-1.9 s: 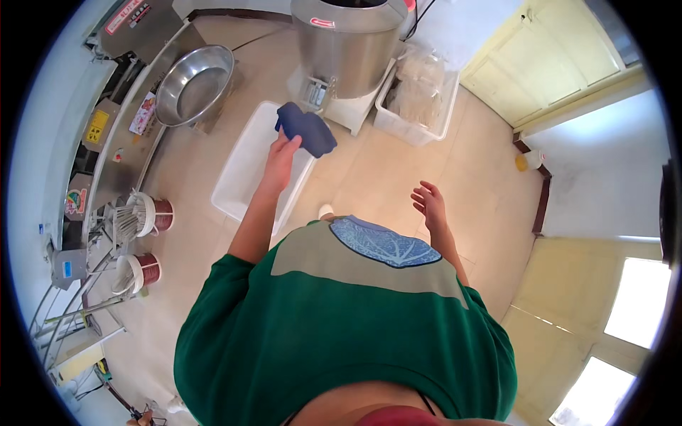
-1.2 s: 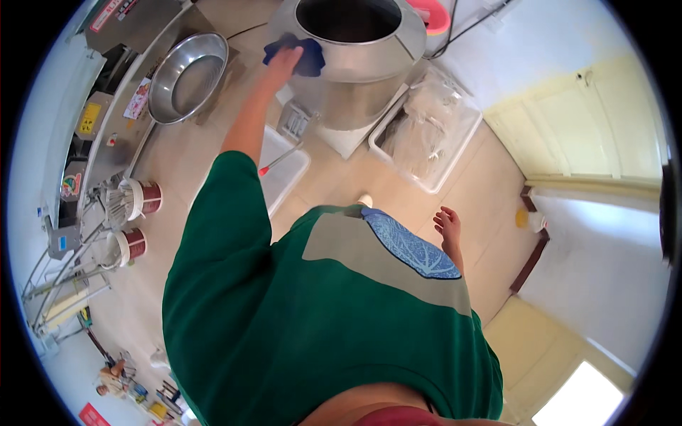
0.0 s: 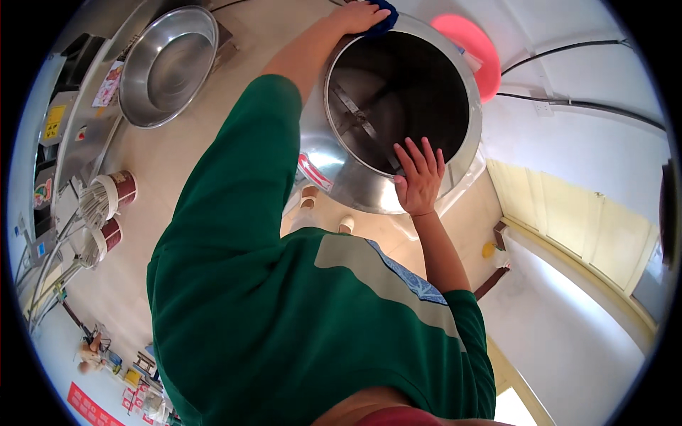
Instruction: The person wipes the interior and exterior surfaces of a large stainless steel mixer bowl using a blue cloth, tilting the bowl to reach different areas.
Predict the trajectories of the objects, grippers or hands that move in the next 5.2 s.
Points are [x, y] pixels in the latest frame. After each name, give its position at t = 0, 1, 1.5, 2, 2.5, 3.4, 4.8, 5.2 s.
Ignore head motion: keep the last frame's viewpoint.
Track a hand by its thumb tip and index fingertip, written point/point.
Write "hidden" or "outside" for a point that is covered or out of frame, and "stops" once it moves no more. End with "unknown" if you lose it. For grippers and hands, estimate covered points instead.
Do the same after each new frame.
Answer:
dark blue cloth: [379, 18] [324, 45] [329, 27] [309, 62] [388, 26] [331, 152] [371, 184] [350, 180]
left hand: [378, 13]/[371, 14] [323, 42]/[318, 39] [366, 39]/[350, 33] [327, 81]/[325, 68] [403, 22]/[389, 12] [365, 157]/[337, 151] [403, 211]/[390, 202] [364, 180]/[342, 171]

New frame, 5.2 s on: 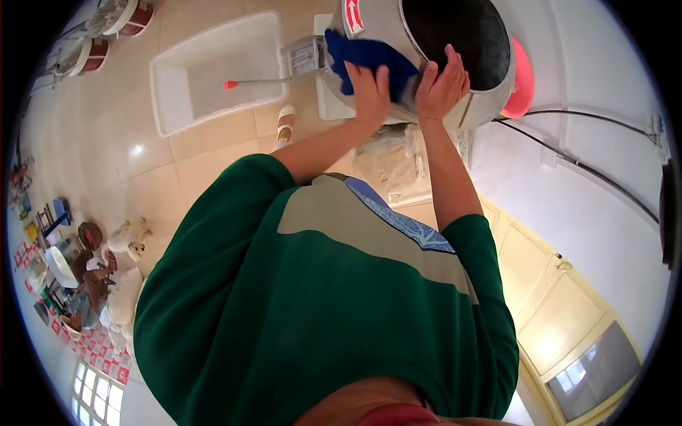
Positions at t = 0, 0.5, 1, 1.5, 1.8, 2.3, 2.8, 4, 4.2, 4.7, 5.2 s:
dark blue cloth: [371, 64] [355, 35] [361, 20] outside outside outside [496, 60] [470, 109] [484, 92] [493, 73] [489, 88]
left hand: [385, 69]/[368, 54] [367, 23]/[360, 16] [370, 9]/[362, 8] outside outside outside [510, 81]/[505, 71] [428, 44]/[415, 43] [426, 51]/[410, 48] [430, 47]/[414, 44] [433, 49]/[416, 46]
right hand: [432, 62]/[448, 47] [435, 64]/[452, 50] [434, 65]/[450, 51] [428, 71]/[449, 58] [427, 73]/[451, 60] [416, 69]/[443, 59] [406, 68]/[437, 54] [461, 105]/[486, 102] [489, 82]/[507, 77] [500, 63]/[509, 55] [501, 67]/[509, 57]

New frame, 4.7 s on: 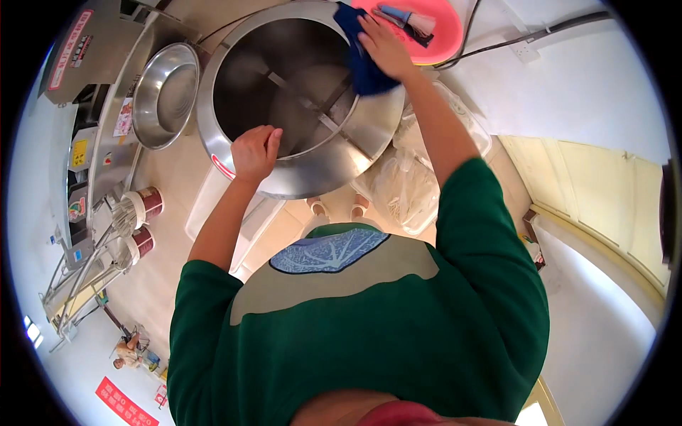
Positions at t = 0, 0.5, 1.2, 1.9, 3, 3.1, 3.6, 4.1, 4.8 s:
dark blue cloth: [369, 53] [376, 74] [371, 62] [366, 53] [373, 56] [375, 52] [367, 41] [377, 108] [387, 105]
right hand: [360, 39]/[361, 19] [362, 44]/[357, 25] [358, 28]/[359, 12] [355, 29]/[352, 15] [371, 50]/[366, 32] [362, 29]/[357, 14] [356, 23]/[349, 8] [366, 143]/[366, 114] [372, 57]/[370, 35]

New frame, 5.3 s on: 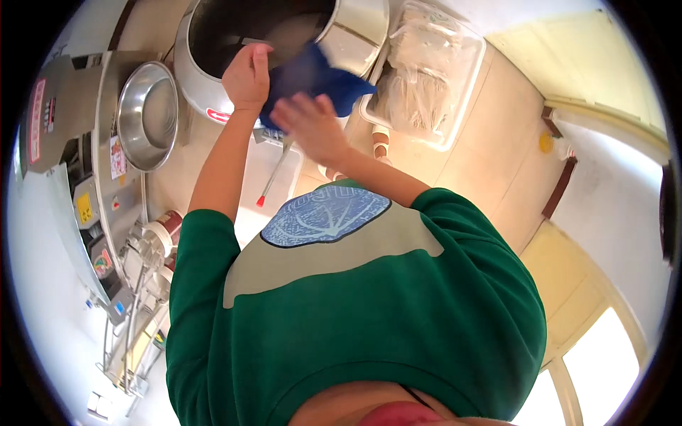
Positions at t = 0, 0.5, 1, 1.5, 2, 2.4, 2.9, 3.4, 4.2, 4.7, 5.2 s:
dark blue cloth: [311, 87] [361, 65] [322, 82] [356, 74] [349, 19] [367, 33] [353, 36] [357, 43] [355, 47] [366, 21] [359, 43]
left hand: [263, 46]/[270, 50] [270, 42]/[273, 45] [261, 47]/[266, 50] [253, 54]/[260, 55] [243, 70]/[247, 74] [249, 68]/[247, 75] [237, 85]/[233, 94] [236, 90]/[231, 102] [246, 80]/[236, 94] stops
right hand: [298, 128]/[276, 113] [359, 17]/[368, 0] [300, 80]/[308, 52] [374, 56]/[370, 46] [347, 3]/outside [351, 16]/[343, 9] [342, 22]/[336, 14] [350, 24]/[341, 22] [344, 30]/[338, 28] outside [354, 22]/[347, 19]

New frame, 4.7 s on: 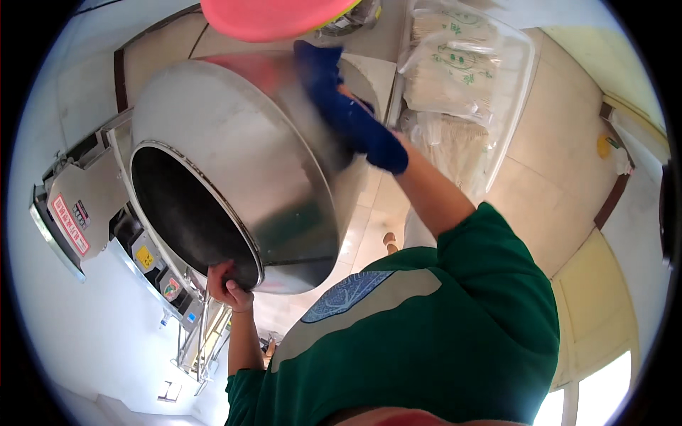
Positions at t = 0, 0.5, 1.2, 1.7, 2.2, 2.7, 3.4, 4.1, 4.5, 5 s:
dark blue cloth: [345, 106] [359, 98] [371, 92] [368, 192] [381, 127] [359, 191] [320, 236] [297, 347] [346, 289] [292, 216]
left hand: [230, 282]/[230, 262] [232, 285]/[233, 266] [216, 298]/[209, 275] [220, 284]/[226, 262] [215, 286]/[217, 264] [218, 272]/[225, 250] [276, 334]/[264, 330] [296, 355]/[296, 339] [338, 292]/[338, 277] [314, 210]/[321, 204]
right hand: [301, 87]/[296, 62] [343, 72]/[335, 62] [366, 73]/[354, 70] [384, 159]/[344, 143] [386, 98]/[375, 92] [351, 186]/[356, 143] [291, 218]/[278, 202] [298, 349]/[273, 351] [311, 290]/[281, 288] [286, 245]/[254, 232]

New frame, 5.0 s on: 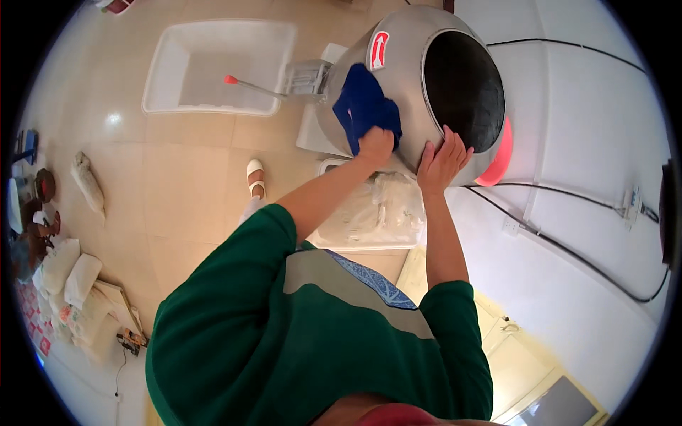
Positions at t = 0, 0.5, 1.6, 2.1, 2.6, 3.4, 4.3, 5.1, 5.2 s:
dark blue cloth: [367, 106] [380, 29] [347, 58] [332, 97] [342, 135] [335, 149] [330, 155] [309, 121] [312, 137]
left hand: [388, 136]/[386, 140] [403, 15]/[403, 10] [344, 69]/[343, 58] [344, 105]/[346, 90] [342, 139]/[339, 124] [332, 146]/[324, 132] [335, 167]/[332, 169] [315, 133]/[311, 135] [318, 151]/[315, 153]
right hand: [429, 142]/[447, 127] [431, 148]/[448, 133] [435, 154]/[456, 139] [436, 156]/[456, 141] [439, 153]/[458, 139] [445, 146]/[468, 132] [449, 145]/[474, 133] stops

